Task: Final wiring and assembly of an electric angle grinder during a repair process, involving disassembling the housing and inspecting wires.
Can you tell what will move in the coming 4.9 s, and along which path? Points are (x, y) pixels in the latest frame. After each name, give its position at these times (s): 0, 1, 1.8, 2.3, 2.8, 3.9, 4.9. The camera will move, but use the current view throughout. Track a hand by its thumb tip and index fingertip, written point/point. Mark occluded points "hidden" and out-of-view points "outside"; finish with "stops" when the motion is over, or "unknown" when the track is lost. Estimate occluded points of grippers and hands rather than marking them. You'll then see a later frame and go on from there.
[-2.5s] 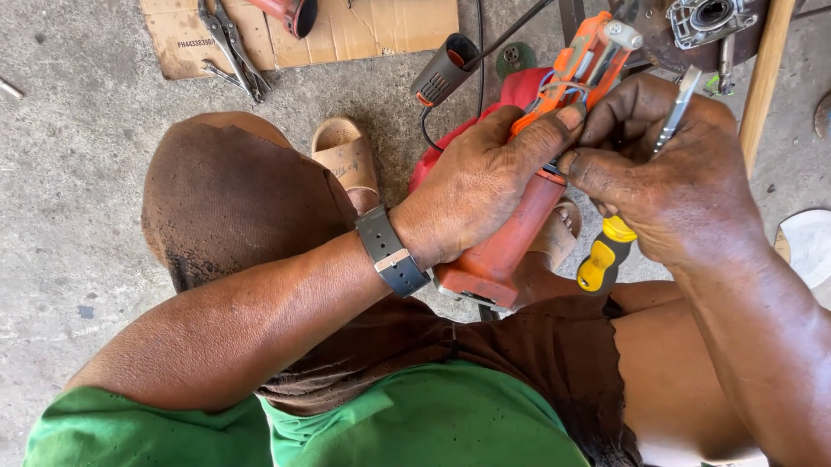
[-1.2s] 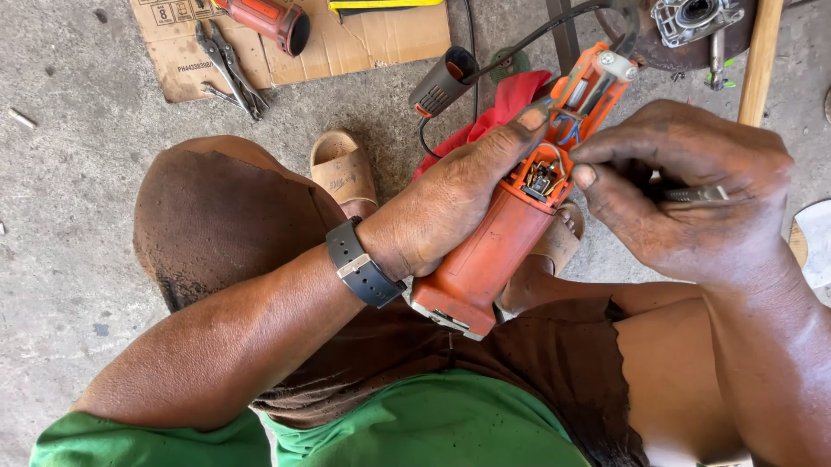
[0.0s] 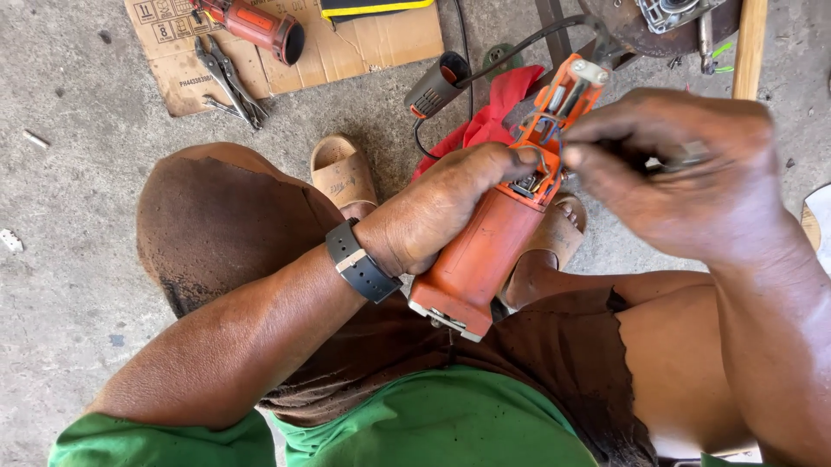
orange angle grinder body: (512, 211) (510, 109) (469, 150) (466, 156) (442, 149) (461, 172) (470, 181)
yellow and black screwdriver: (669, 163) (550, 261) (585, 267) (688, 202) (553, 340) (520, 120) (515, 134)
left hand: (526, 150)/(553, 165) (437, 23)/(492, 3) (424, 80)/(508, 102) (443, 85)/(495, 102) (434, 85)/(458, 116) (472, 98)/(479, 122) (494, 114)/(496, 140)
right hand: (565, 143)/(574, 135) (501, 223)/(495, 180) (519, 283)/(519, 229) (809, 50)/(642, 108) (579, 228)/(522, 263) (532, 110)/(575, 131) (540, 140)/(586, 139)

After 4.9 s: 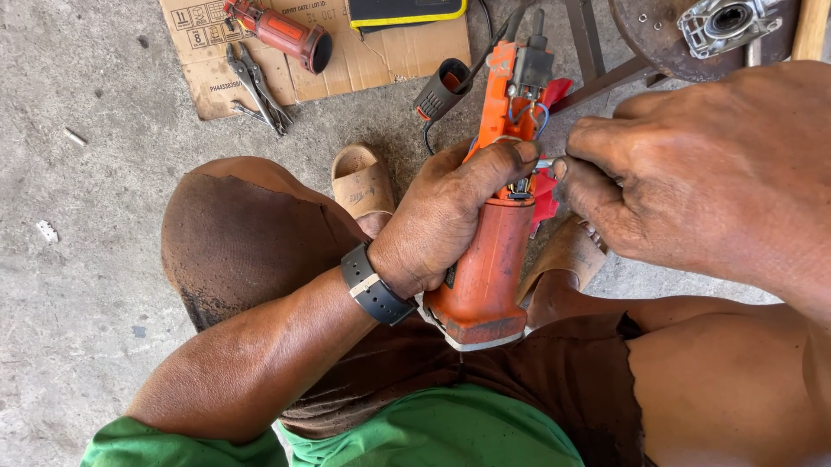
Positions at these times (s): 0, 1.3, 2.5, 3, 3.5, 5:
orange angle grinder body: (500, 214) (506, 228) (519, 235) (513, 232) (511, 234) (508, 242)
yellow and black screwdriver: (548, 163) hidden hidden (610, 173) hidden hidden
left hand: (530, 148)/(529, 174) (529, 165)/(540, 185) (546, 176)/(532, 199) (543, 171)/(533, 193) (541, 181)/(541, 190) (539, 198)/(510, 225)
right hand: (575, 172)/(624, 173) (586, 164)/(629, 186) (571, 186)/(636, 209) (562, 193)/(602, 205) (560, 199)/(593, 216) (551, 216)/(595, 245)

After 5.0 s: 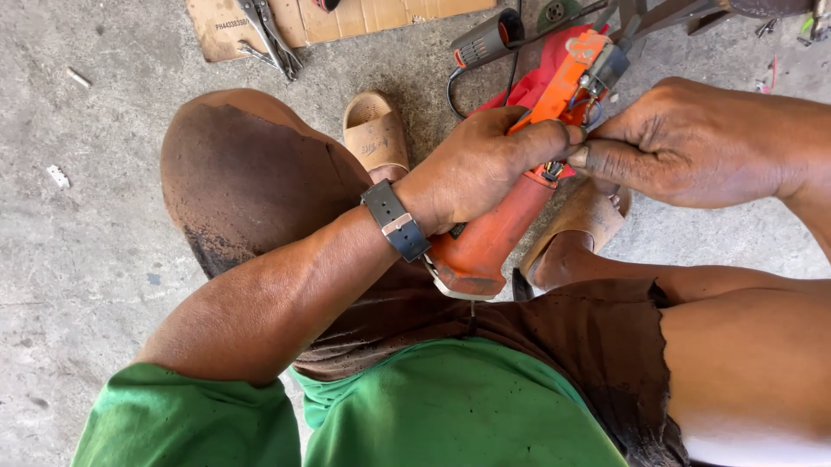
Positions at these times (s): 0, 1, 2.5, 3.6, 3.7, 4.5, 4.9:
left hand: (571, 136)/(535, 166) (571, 135)/(546, 161) (565, 135)/(532, 157) (568, 124)/(561, 153) (568, 123)/(563, 148) (565, 117)/(589, 128) (552, 59)/(616, 87)
right hand: (579, 162)/(623, 195) (586, 167)/(623, 186) (576, 169)/(618, 187) (596, 149)/(609, 190) (601, 146)/(611, 190) (594, 122)/(601, 127) (597, 131)/(611, 135)

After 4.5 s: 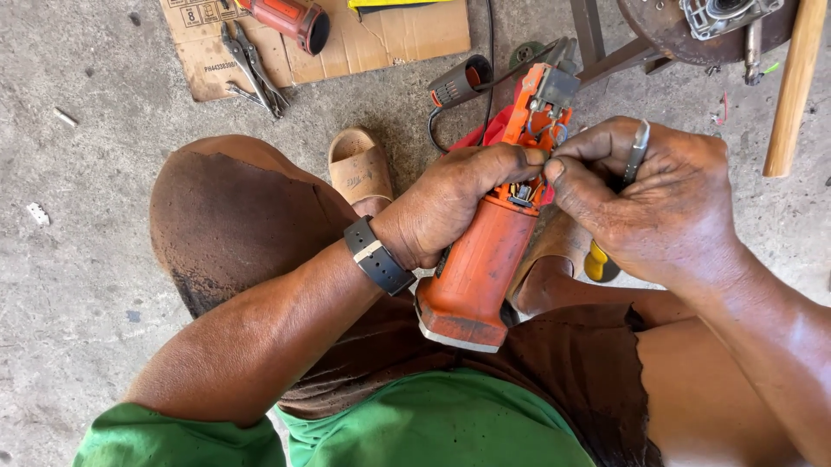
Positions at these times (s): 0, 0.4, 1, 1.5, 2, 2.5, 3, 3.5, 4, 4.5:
orange angle grinder body: (506, 218) (507, 220) (508, 229) (498, 222) (472, 193) (438, 173) (451, 190) (495, 150) (491, 201) (547, 243)
yellow and black screwdriver: (618, 208) (626, 202) (640, 226) (633, 202) (726, 241) (563, 216) (514, 209) (500, 209) stops
left hand: (528, 158)/(551, 167) (509, 112)/(570, 133) (514, 117)/(578, 150) (499, 101)/(559, 128) (450, 78)/(499, 136) (414, 64)/(486, 105) (407, 53)/(475, 72) outside/(586, 56) (741, 47)/(685, 113) unknown
right hand: (555, 161)/(561, 166) (556, 172)/(569, 175) (566, 183)/(568, 179) (564, 177)/(555, 160) (519, 396)/(591, 368) unknown

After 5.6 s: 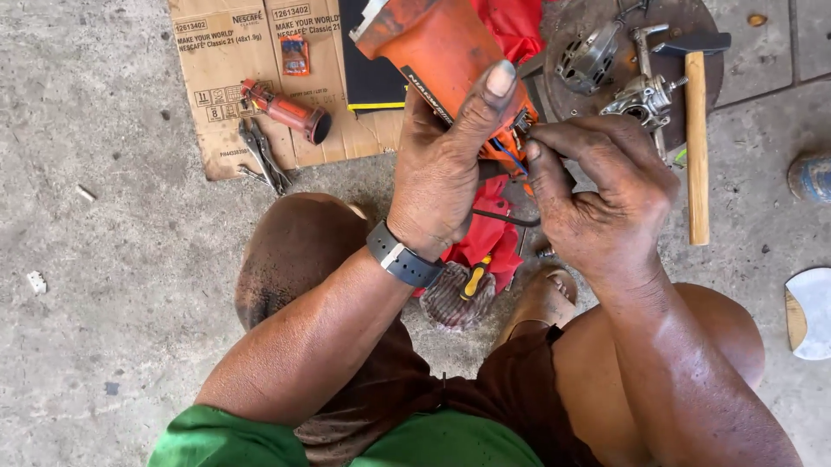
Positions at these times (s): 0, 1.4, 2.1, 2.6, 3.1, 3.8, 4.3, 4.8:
orange angle grinder body: (480, 91) (521, 149) (514, 168) (536, 184) (533, 183) (555, 219) (535, 308) (508, 268)
left hand: (498, 82)/(481, 59) (551, 116)/(538, 101) (541, 125)/(541, 133) (565, 140)/(557, 163) (560, 144)/(562, 147) (508, 224)/(502, 152) (476, 325)/(528, 264) (490, 294)/(530, 250)
right hand: (541, 136)/(539, 131) (527, 214)/(538, 197) (523, 223)/(532, 209) (555, 241)/(549, 226) (550, 224)/(555, 226) (619, 255)/(618, 275) (591, 327)/(591, 329) (593, 276)/(568, 275)

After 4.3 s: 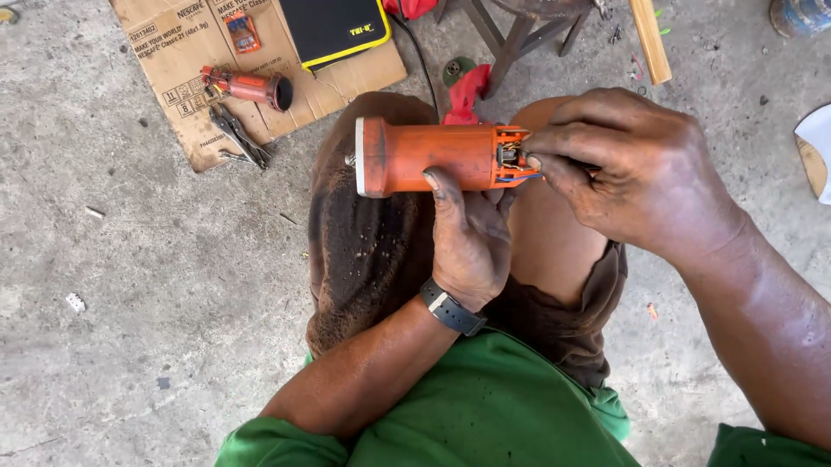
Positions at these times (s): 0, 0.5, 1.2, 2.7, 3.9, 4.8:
orange angle grinder body: (483, 157) (442, 118) (493, 151) (507, 175) (506, 172) (516, 164)
left hand: (425, 179)/(472, 124) (428, 142)/(462, 100) (463, 165)/(493, 135) (530, 147)/(535, 140) (533, 142)/(533, 137) (527, 175)/(551, 140)
right hand: (533, 150)/(528, 146) (515, 90)/(488, 91) (538, 154)/(534, 115) (559, 139)/(564, 144) (549, 156)/(552, 160) (564, 137)/(566, 137)

